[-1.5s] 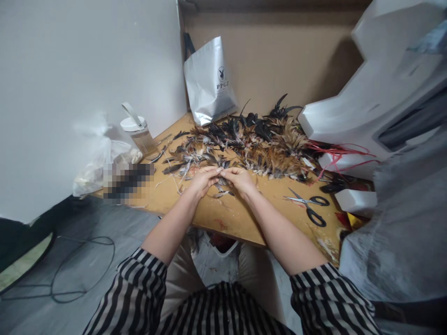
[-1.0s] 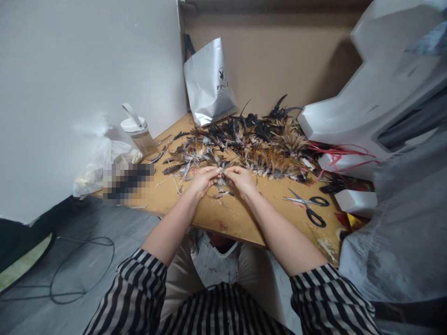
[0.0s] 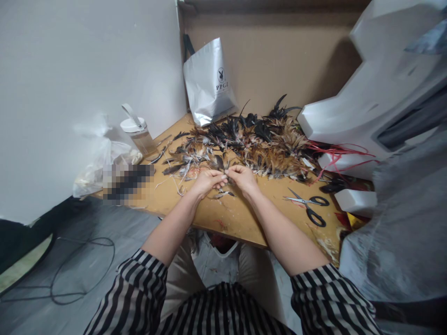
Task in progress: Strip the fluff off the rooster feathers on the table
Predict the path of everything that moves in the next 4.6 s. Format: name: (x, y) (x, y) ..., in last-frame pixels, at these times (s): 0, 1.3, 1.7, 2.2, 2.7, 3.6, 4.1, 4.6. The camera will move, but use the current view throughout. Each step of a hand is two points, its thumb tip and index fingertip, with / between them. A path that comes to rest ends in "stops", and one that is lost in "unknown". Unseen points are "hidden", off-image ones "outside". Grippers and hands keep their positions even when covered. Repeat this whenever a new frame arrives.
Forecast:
small bunch of brown rooster feathers: (221, 164) (219, 158) (186, 148) (194, 155) (207, 159) (222, 160) stops
left hand: (227, 177)/(228, 179) (222, 170)/(222, 170) (193, 157)/(193, 156) (194, 161)/(195, 160) (207, 165)/(208, 166) (226, 171)/(227, 172) (221, 168)/(221, 169) (221, 170)/(221, 170)
right hand: (224, 170)/(228, 174) (231, 160)/(220, 173) (220, 176)/(219, 175) (211, 179)/(212, 181) (224, 167)/(230, 170) (224, 165)/(228, 169) (223, 170)/(226, 173) (228, 169)/(226, 171)

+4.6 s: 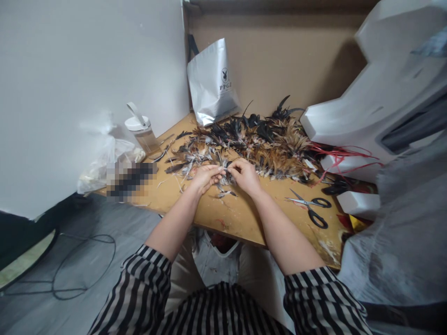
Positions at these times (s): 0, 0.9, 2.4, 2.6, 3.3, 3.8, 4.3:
small bunch of brown rooster feathers: (223, 161) (223, 160) (212, 157) (211, 157) (217, 159) (222, 161) (224, 162)
left hand: (224, 170)/(224, 170) (226, 170)/(225, 172) (216, 163)/(215, 165) (215, 163)/(215, 166) (219, 165)/(220, 166) (225, 169)/(225, 170) (226, 170)/(225, 174)
right hand: (231, 169)/(228, 171) (229, 164)/(230, 167) (220, 181)/(224, 185) (222, 189)/(224, 190) (234, 164)/(237, 169) (226, 168)/(229, 171) (227, 172)/(232, 176)

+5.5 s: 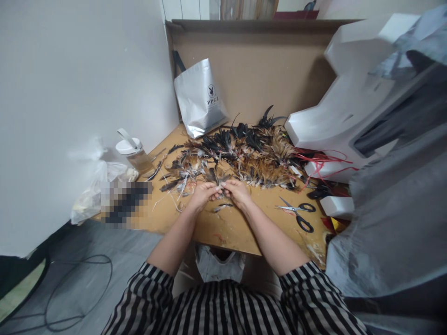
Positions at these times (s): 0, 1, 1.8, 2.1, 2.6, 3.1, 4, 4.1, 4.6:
right hand: (222, 184)/(224, 187) (221, 184)/(225, 188) (221, 187)/(223, 189) (222, 187)/(224, 189) (222, 185)/(223, 190) (232, 176)/(234, 178) (221, 183)/(222, 184) stops

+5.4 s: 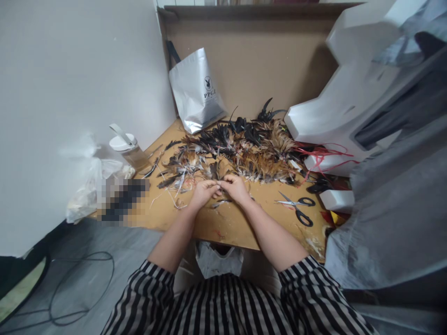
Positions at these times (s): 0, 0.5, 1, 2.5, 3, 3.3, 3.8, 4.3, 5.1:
left hand: (221, 187)/(221, 188) (217, 181)/(216, 185) (215, 180)/(213, 186) (216, 182)/(218, 183) (217, 183)/(218, 184) (218, 183)/(219, 185) (212, 178)/(212, 181) (210, 177)/(211, 180) (214, 182)/(215, 182)

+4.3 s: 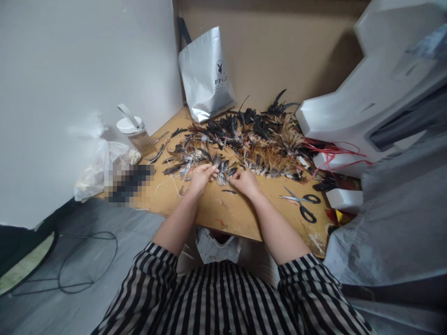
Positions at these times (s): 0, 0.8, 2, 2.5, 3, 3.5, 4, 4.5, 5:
small bunch of brown rooster feathers: (213, 160) (221, 164) (222, 163) (222, 162) (213, 159) (213, 159) (218, 162) (216, 161) (221, 161)
left hand: (217, 167)/(217, 169) (220, 172)/(222, 172) (224, 174)/(225, 175) (224, 174)/(224, 178) (219, 168)/(218, 172) (218, 169)/(219, 170) (221, 172)/(222, 172) (220, 170)/(221, 172) (224, 174)/(224, 175)
right hand: (230, 178)/(234, 181) (228, 173)/(228, 174) (226, 170)/(227, 171) (228, 169)/(228, 170) (240, 168)/(237, 167) (237, 162)/(232, 160) (229, 168)/(225, 166) (233, 165)/(231, 164) (227, 171)/(229, 175)

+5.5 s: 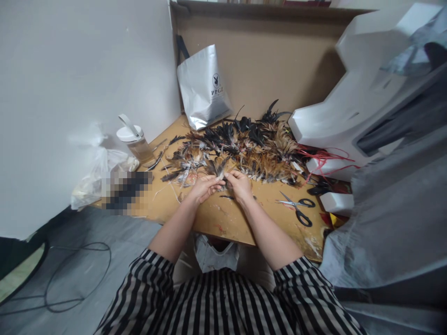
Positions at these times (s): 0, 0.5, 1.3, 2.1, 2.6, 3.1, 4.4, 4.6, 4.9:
right hand: (225, 173)/(229, 178) (224, 175)/(227, 181) (224, 176)/(224, 180) (222, 179)/(223, 183) (222, 179)/(223, 183) (238, 178)/(238, 179) (222, 182)/(223, 183) (223, 184)/(223, 187) (221, 185)/(223, 187)

